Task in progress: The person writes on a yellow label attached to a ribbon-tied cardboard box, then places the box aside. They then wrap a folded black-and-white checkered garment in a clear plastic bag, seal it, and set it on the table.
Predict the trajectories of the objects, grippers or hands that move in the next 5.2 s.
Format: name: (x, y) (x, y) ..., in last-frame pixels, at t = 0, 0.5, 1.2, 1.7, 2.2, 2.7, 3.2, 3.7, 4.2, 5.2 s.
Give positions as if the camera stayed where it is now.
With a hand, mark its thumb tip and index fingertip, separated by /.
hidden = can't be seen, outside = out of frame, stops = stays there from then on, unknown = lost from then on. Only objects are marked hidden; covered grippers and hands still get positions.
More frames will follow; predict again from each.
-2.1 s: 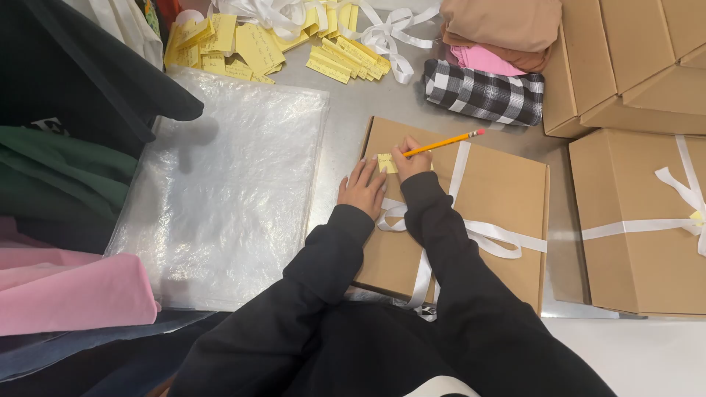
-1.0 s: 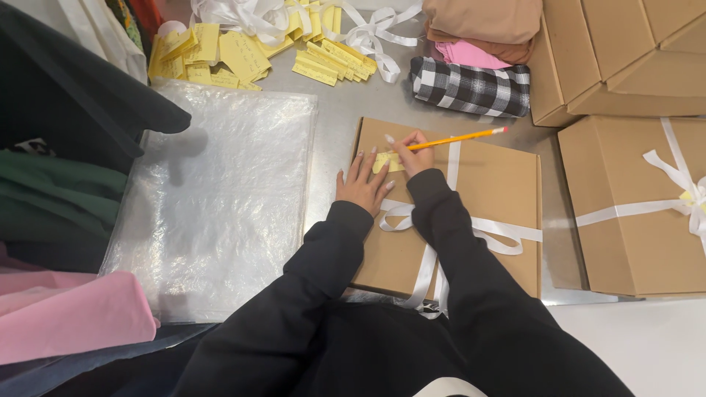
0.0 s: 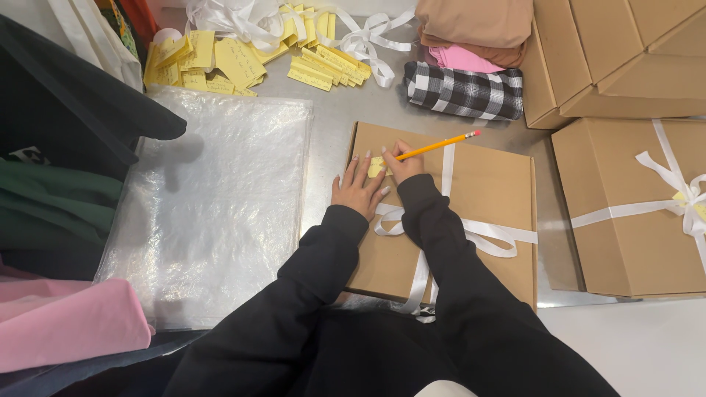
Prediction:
right hand: (382, 149)/(392, 159) (381, 153)/(390, 160) (387, 151)/(394, 159) (391, 150)/(398, 159) (393, 151)/(399, 158) (395, 150)/(401, 160) (392, 152)/(398, 160) (395, 150)/(404, 159) (397, 150)/(405, 158) (403, 149)/(408, 157)

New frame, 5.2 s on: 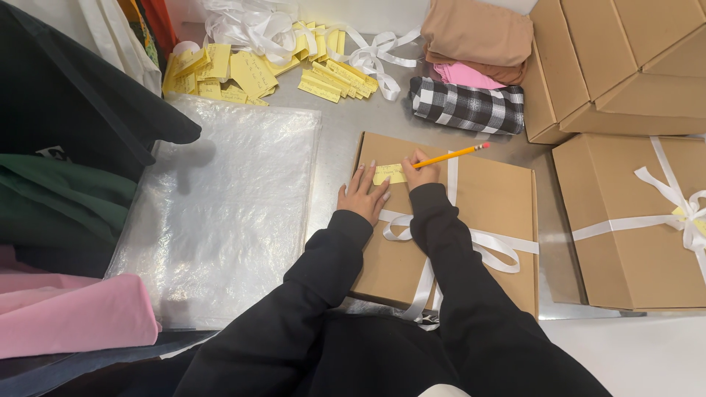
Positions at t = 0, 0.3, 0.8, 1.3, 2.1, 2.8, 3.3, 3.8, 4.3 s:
right hand: (407, 158)/(412, 166) (406, 158)/(412, 166) (405, 156)/(413, 164) (410, 158)/(416, 165) (414, 156)/(420, 165) (417, 159)/(423, 166) (419, 158)/(425, 164) stops

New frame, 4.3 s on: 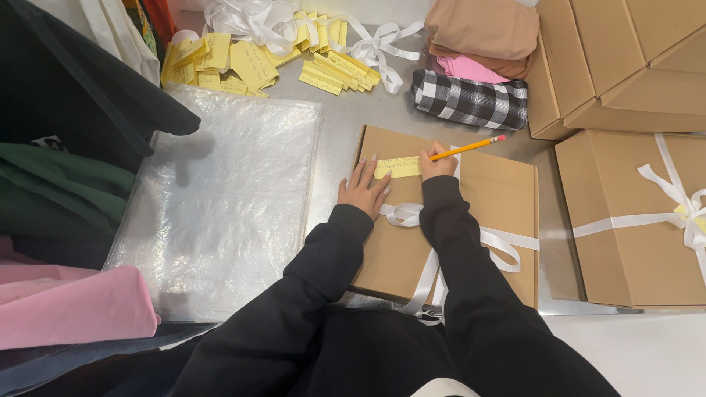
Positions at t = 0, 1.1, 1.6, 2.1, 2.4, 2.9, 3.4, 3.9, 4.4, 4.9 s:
yellow pencil: (466, 148) (491, 165) (488, 157) (431, 153) (423, 156) (424, 158) (428, 156) (437, 155) stops
right hand: (425, 154)/(430, 160) (444, 149)/(453, 155) (428, 147)/(437, 156) (383, 159)/(390, 166) (382, 162)/(390, 170) (385, 161)/(392, 170) (388, 160)/(394, 168) (393, 160)/(400, 167) stops

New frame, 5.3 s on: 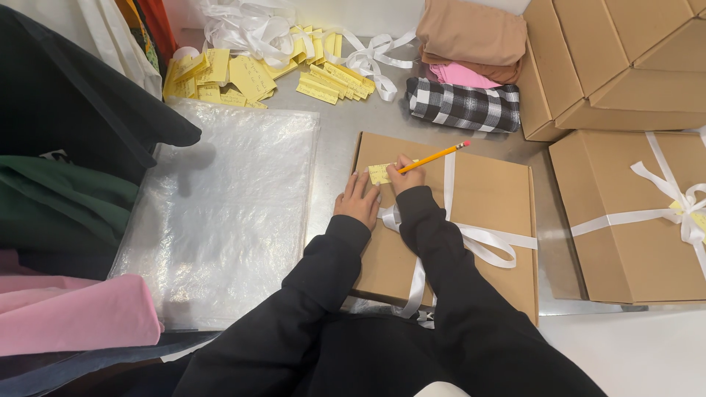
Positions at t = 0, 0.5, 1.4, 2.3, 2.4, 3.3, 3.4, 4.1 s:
yellow pencil: (430, 159) (432, 160) (447, 160) (445, 160) (444, 160) (460, 167) (465, 171) (414, 84)
yellow paper label: (385, 173) (385, 173) (390, 173) (390, 172) (389, 172) (392, 172) (399, 173) (393, 164)
left hand: (377, 201)/(379, 190) (378, 200)/(380, 191) (378, 201)/(379, 193) (376, 201)/(379, 192) (376, 200)/(378, 193) (380, 193)/(378, 191) (385, 183)/(377, 177) (373, 153)/(365, 153)
right hand: (391, 166)/(398, 174) (394, 166)/(401, 173) (401, 164)/(407, 170) (404, 165)/(410, 172) (405, 164)/(411, 172) (416, 159)/(422, 168) (420, 157)/(426, 167) (403, 104)/(400, 126)

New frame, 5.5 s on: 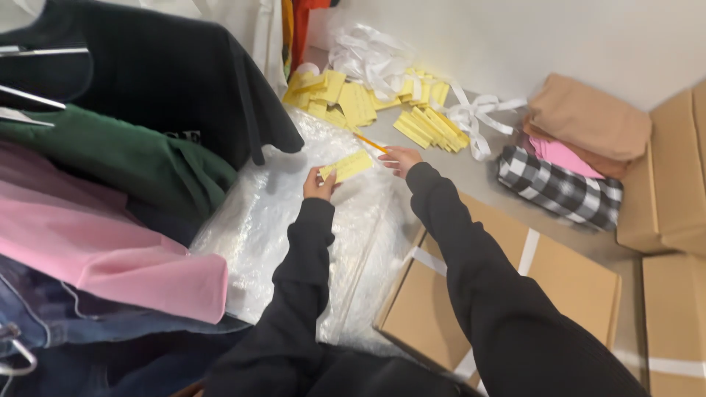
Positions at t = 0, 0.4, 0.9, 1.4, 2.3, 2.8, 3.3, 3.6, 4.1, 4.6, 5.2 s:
yellow pencil: (377, 147) (393, 136) stops
yellow paper label: (346, 168) (349, 161) (416, 175) (504, 217) (501, 257) (496, 255) (548, 256) (552, 284) (521, 268) stops
left hand: (335, 169)/(328, 165) (339, 163)/(334, 161) (404, 175)/(393, 165) (479, 218)/(474, 212) (476, 250)/(478, 248) (473, 252)/(475, 249) (472, 257)/(473, 255) (472, 257)/(472, 254) (494, 261)/(482, 238) (507, 296)/(525, 283) (507, 296)/(519, 282)
right hand: (387, 150)/(385, 148) (408, 137)/(425, 138) (449, 164)/(446, 159) (523, 241)/(527, 234) (528, 270)/(522, 264) (522, 271)/(517, 264) (582, 276)/(581, 268) (577, 295)/(577, 287) (549, 276)/(547, 268) (548, 282)/(549, 273) (546, 285)/(546, 278)

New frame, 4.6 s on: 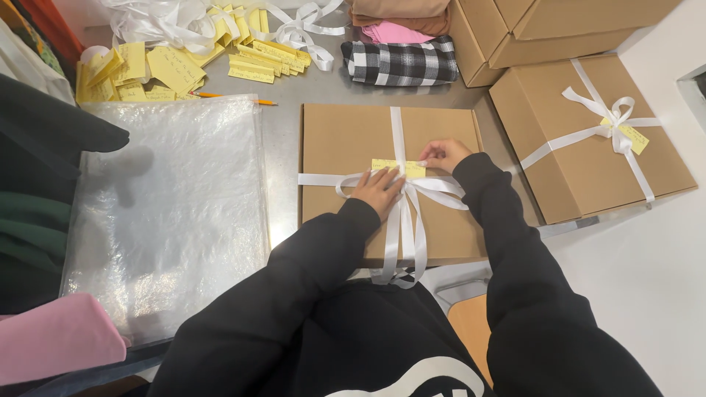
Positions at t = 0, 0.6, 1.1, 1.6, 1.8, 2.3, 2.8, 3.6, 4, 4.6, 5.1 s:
yellow paper label: (398, 169) (398, 172) (398, 172) (397, 173) (397, 174) (398, 175) (398, 175) (458, 187) (608, 166) (693, 121) (705, 104)
cardboard box tied with white ribbon: (394, 181) (394, 181) (394, 181) (394, 181) (394, 181) (394, 181) (394, 181) (455, 201) (596, 183) (675, 133) (683, 114)
left hand: (397, 197)/(404, 179) (394, 197)/(398, 180) (394, 203)/(394, 184) (395, 206)/(388, 180) (393, 207)/(387, 180) (361, 187)/(360, 186) (313, 179)/(286, 165) (352, 211)/(353, 210) (425, 201)/(419, 198) (584, 156)/(551, 144) (587, 134)/(558, 124)
right hand: (421, 167)/(419, 159) (421, 170)/(419, 165) (424, 165)/(424, 152) (390, 199)/(393, 176) (388, 200)/(395, 172) (421, 196)/(425, 185) (487, 182)/(499, 173) (558, 223)/(538, 218) (704, 250)/(677, 237) outside/(676, 217) outside/(704, 190)

